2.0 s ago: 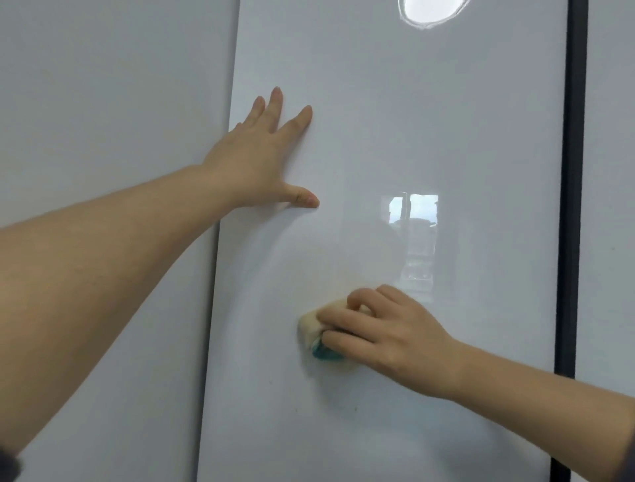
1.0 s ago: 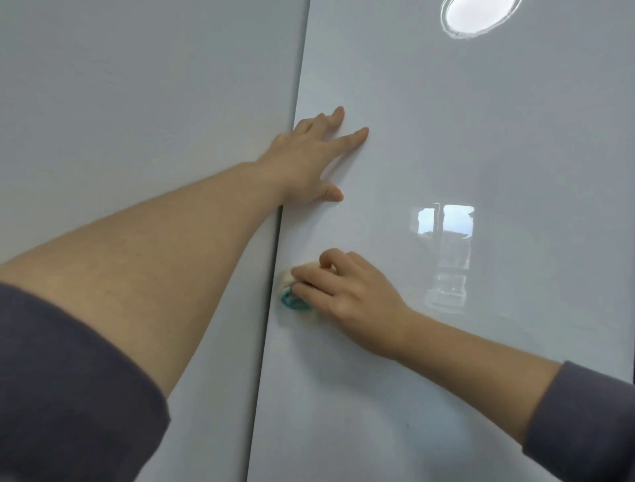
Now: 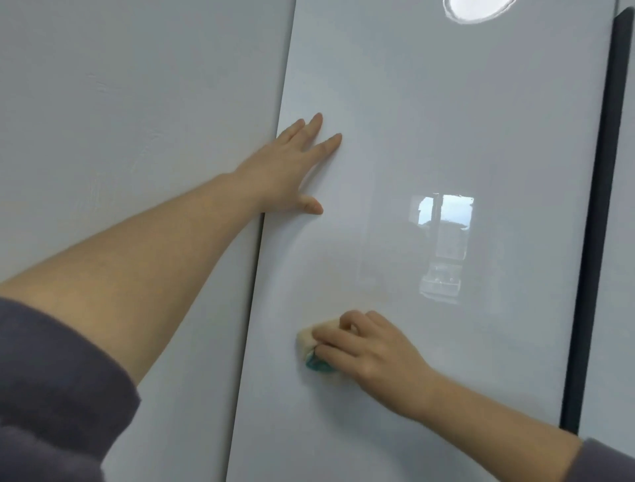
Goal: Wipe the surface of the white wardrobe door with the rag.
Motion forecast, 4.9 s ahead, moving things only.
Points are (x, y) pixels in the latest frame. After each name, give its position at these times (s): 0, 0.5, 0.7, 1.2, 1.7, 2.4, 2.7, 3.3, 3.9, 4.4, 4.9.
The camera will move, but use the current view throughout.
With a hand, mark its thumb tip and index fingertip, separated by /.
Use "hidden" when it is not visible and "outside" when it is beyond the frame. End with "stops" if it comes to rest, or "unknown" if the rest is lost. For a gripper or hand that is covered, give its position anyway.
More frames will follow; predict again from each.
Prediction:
cream rag with teal trim: (323, 345) (320, 348) (316, 362) (265, 339) (340, 327) (411, 413) (477, 371) (480, 456) outside outside (327, 481)
left hand: (323, 207)/(337, 128) (314, 267)/(322, 189) (315, 267)/(323, 189) (314, 266)/(325, 189) (322, 273)/(323, 189) (332, 304)/(343, 210) (335, 308)/(359, 222) (338, 320)/(362, 229) (338, 319)/(358, 229) (337, 318)/(356, 233) (330, 322)/(350, 242)
right hand: (340, 333)/(325, 342) (337, 337)/(319, 346) (328, 340)/(316, 351) (283, 320)/(267, 327) (369, 318)/(344, 321) (427, 406)/(418, 414) (497, 384)/(484, 371) (499, 451)/(489, 459) outside outside (336, 472)/(330, 480)

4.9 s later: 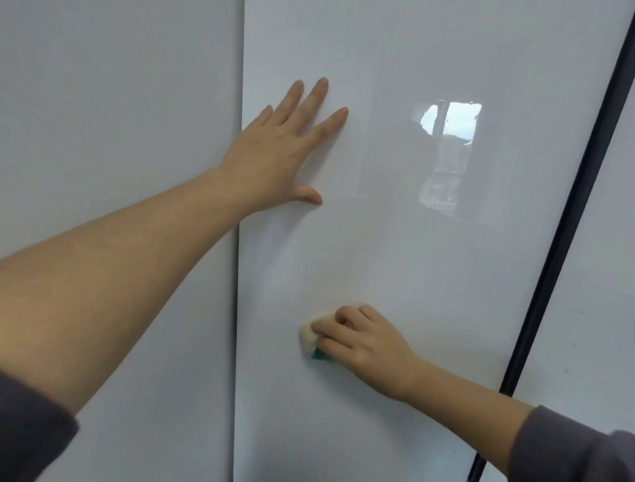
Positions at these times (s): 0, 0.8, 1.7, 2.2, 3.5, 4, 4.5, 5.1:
cream rag with teal trim: (323, 336) (263, 322) (297, 383) (364, 369) (430, 370) (372, 346) (304, 355) (263, 401)
left hand: (322, 198)/(341, 103) (297, 196)/(312, 122) (296, 205)/(308, 123) (308, 269)/(306, 194) (338, 308)/(332, 231) (301, 297)/(293, 229) (276, 302)/(288, 231) (271, 300)/(288, 232)
right hand: (331, 328)/(326, 335) (265, 319)/(264, 327) (297, 383)/(300, 391) (377, 364)/(369, 371) (452, 367)/(434, 368) (392, 337)/(377, 344) (315, 347)/(306, 353) (265, 399)/(264, 409)

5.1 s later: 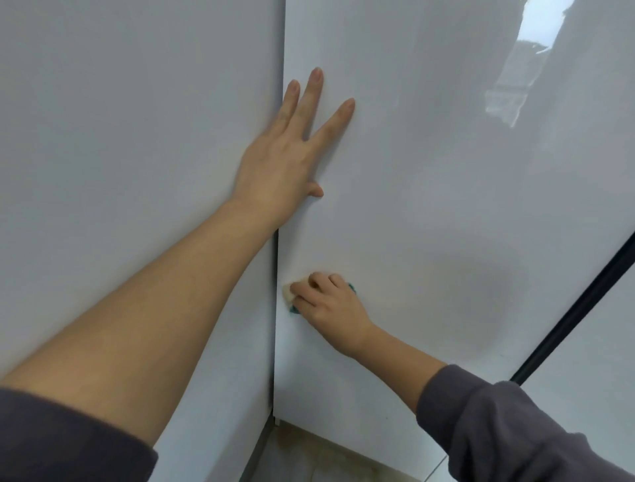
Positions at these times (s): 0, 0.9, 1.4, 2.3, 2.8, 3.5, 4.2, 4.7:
cream rag with teal trim: (306, 293) (358, 337) (385, 362) (303, 441) (290, 429) (305, 385) (315, 323) (301, 337)
left hand: (318, 188)/(345, 96) (293, 307)/(296, 288) (383, 390)/(378, 384) (291, 432)/(291, 437) (273, 417)/(269, 435) (289, 376)/(289, 376) (296, 311)/(296, 312) (275, 326)/(282, 323)
right hand: (309, 291)/(306, 301) (351, 334)/(361, 310) (382, 356)/(391, 341) (314, 448)/(311, 449) (301, 438)/(298, 437) (318, 395)/(314, 394) (333, 334)/(330, 332) (318, 348)/(314, 345)

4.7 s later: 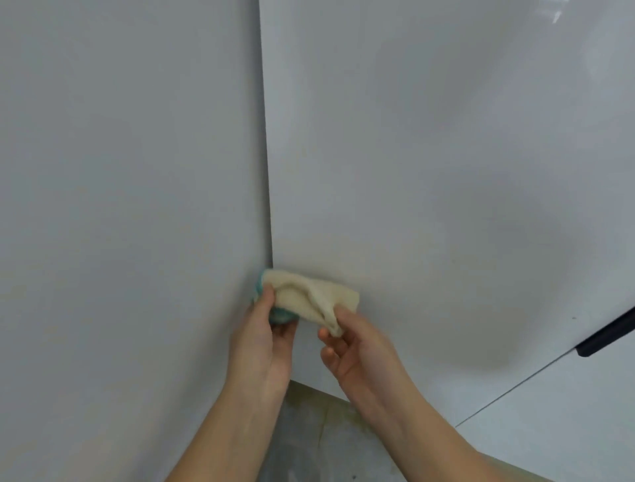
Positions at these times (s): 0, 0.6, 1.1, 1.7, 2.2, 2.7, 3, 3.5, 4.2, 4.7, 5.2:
cream rag with teal trim: (306, 299) (295, 389) (296, 366) (305, 247) (343, 324) (341, 427) (341, 409) (336, 393) (385, 312) (481, 213) (412, 404)
left hand: (272, 286)/(281, 282) (281, 380)/(281, 387) (282, 354)/(285, 354) (278, 232)/(283, 233) (308, 308)/(316, 301) (323, 414)/(325, 418) (324, 397)/(323, 400) (317, 380)/(316, 382) (348, 291)/(354, 294) (420, 187)/(428, 193) (384, 384)/(382, 384)
right hand: (328, 312)/(322, 309) (309, 395)/(303, 401) (312, 378)/(306, 376) (330, 264)/(316, 261) (369, 343)/(358, 331) (359, 436)/(352, 437) (358, 414)/(352, 416) (353, 399)/(348, 401) (414, 325)/(408, 321) (531, 239)/(524, 233) (432, 417)/(427, 412)

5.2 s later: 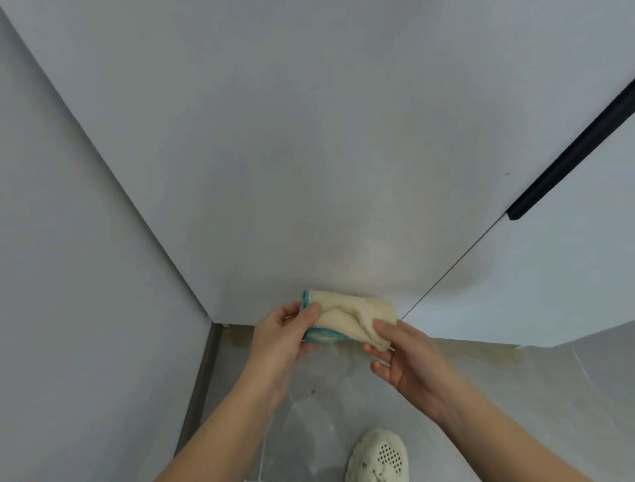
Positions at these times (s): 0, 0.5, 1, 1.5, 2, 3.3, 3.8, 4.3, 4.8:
cream rag with teal trim: (347, 318) (339, 340) (340, 341) (348, 322) (383, 261) (388, 344) (366, 344) (366, 333) (391, 288)
left hand: (316, 306)/(315, 306) (321, 333)/(319, 335) (322, 334)/(320, 336) (324, 315)/(324, 317) (342, 247)/(347, 251) (360, 333)/(364, 336) (349, 338)/(348, 338) (347, 328)/(349, 331) (359, 283)/(363, 288)
right hand: (368, 325)/(363, 322) (351, 344)/(350, 345) (353, 340)/(352, 342) (366, 322)/(364, 325) (414, 262)/(412, 264) (408, 349)/(403, 348) (381, 343)/(379, 347) (385, 333)/(381, 333) (417, 290)/(413, 290)

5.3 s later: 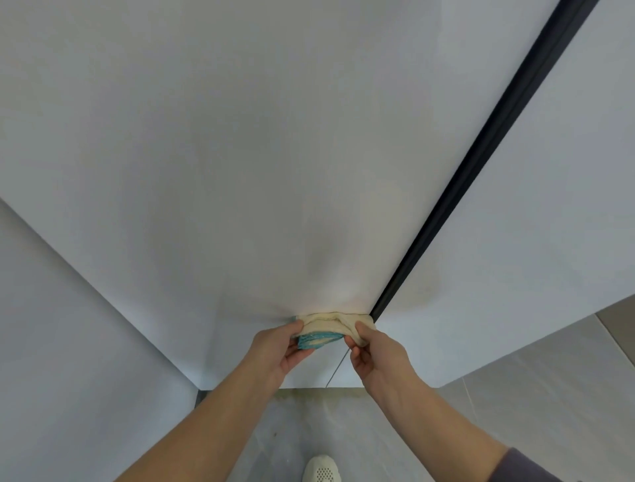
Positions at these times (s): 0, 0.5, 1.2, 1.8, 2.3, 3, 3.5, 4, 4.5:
cream rag with teal trim: (332, 329) (449, 65) hidden hidden hidden hidden hidden hidden (432, 259)
left hand: (304, 326)/(309, 329) (352, 58)/(374, 66) unknown
right hand: (352, 329)/(349, 330) (520, 56)/(524, 46) unknown

